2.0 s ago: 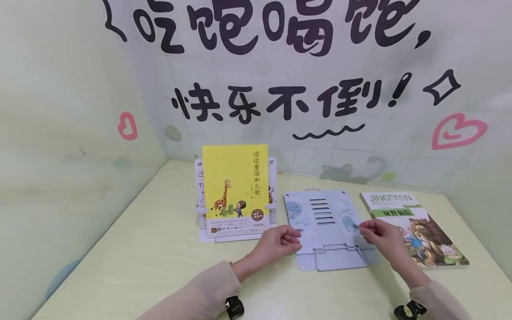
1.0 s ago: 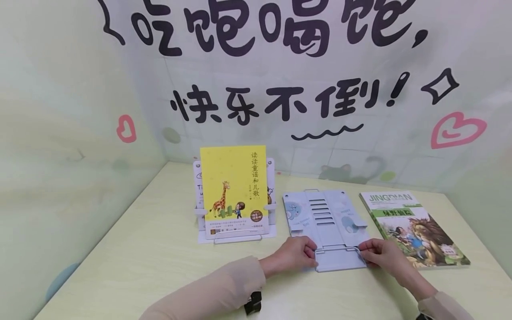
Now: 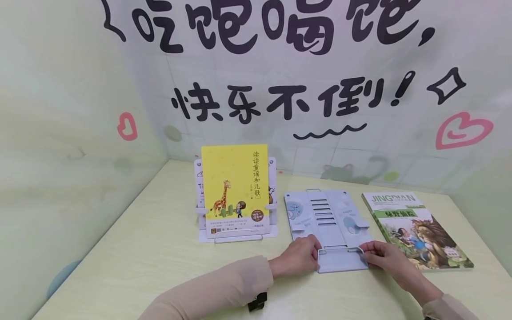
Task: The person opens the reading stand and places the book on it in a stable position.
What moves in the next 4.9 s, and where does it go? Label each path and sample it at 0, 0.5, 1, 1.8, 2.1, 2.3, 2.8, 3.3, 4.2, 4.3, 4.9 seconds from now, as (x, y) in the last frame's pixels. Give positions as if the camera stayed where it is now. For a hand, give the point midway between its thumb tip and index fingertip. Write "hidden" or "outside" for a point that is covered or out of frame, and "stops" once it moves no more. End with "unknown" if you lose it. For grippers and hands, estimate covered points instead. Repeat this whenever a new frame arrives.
light blue folding reading stand: (328, 228) (328, 228) (328, 228) (329, 228) (328, 228) (328, 227) (328, 227) (328, 225) (335, 223) stops
left hand: (311, 260) (312, 259) (313, 262) (289, 229) (282, 223) (281, 220) (282, 216) (282, 215) (290, 215) stops
right hand: (353, 253) (356, 257) (361, 263) (368, 229) (362, 219) (360, 216) (354, 217) (355, 216) (362, 215) (361, 214) (365, 212)

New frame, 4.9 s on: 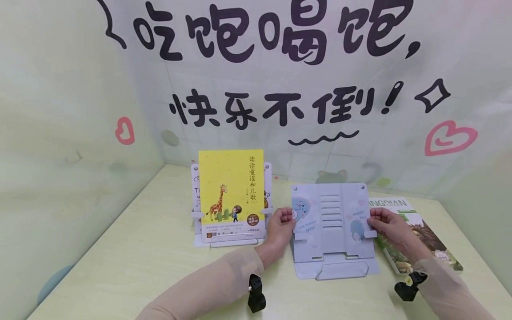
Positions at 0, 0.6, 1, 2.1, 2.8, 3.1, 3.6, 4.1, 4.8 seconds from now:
light blue folding reading stand: (333, 228) (333, 226) (333, 225) (334, 227) (333, 232) (333, 233) (332, 236) (330, 245) (322, 251)
left hand: (288, 217) (288, 213) (288, 209) (326, 183) (356, 202) (357, 206) (353, 214) (349, 226) (340, 235)
right hand: (359, 216) (363, 219) (367, 223) (370, 239) (366, 249) (365, 253) (381, 234) (365, 229) (363, 241)

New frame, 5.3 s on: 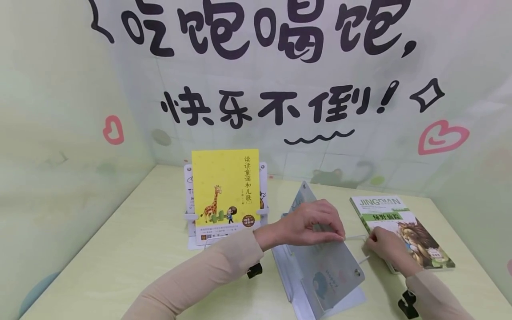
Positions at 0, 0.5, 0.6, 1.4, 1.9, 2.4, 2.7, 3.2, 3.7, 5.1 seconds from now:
light blue folding reading stand: (317, 252) (319, 245) (318, 244) (311, 240) (311, 239) (313, 239) stops
left hand: (333, 238) (325, 222) (323, 220) (316, 214) (321, 214) (326, 215) (330, 215) (333, 216) (336, 221) (334, 194)
right hand: (363, 242) (375, 242) (375, 242) (344, 262) (334, 263) (331, 262) (330, 261) (329, 261) (325, 263) (309, 280)

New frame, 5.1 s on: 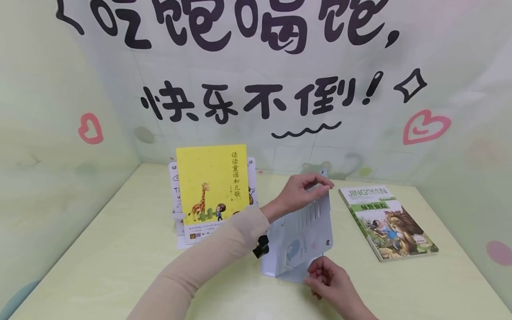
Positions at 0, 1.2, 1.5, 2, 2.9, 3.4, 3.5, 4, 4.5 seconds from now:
light blue folding reading stand: (304, 230) (307, 222) (313, 218) (315, 210) (313, 200) stops
left hand: (322, 188) (294, 182) (286, 181) (276, 186) (270, 193) (271, 194) (271, 194) (271, 195) (272, 187)
right hand: (299, 273) (312, 260) (334, 249) (348, 222) (343, 199) (343, 195) (343, 194) (343, 195) (355, 197)

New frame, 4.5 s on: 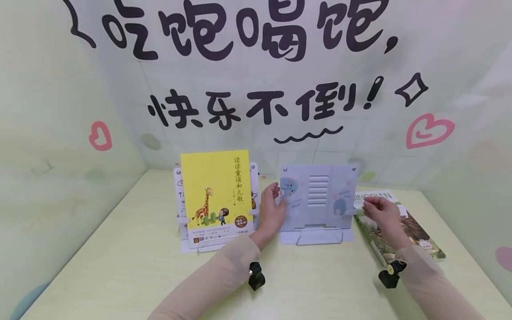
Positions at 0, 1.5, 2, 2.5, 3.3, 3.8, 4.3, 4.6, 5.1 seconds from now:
green and white book with lion cover: (395, 225) (393, 230) (404, 232) (401, 206) (338, 162) (328, 171) (322, 173) (319, 171) (321, 175)
left hand: (274, 190) (367, 247) (368, 253) (357, 232) (295, 177) (287, 185) (283, 187) stops

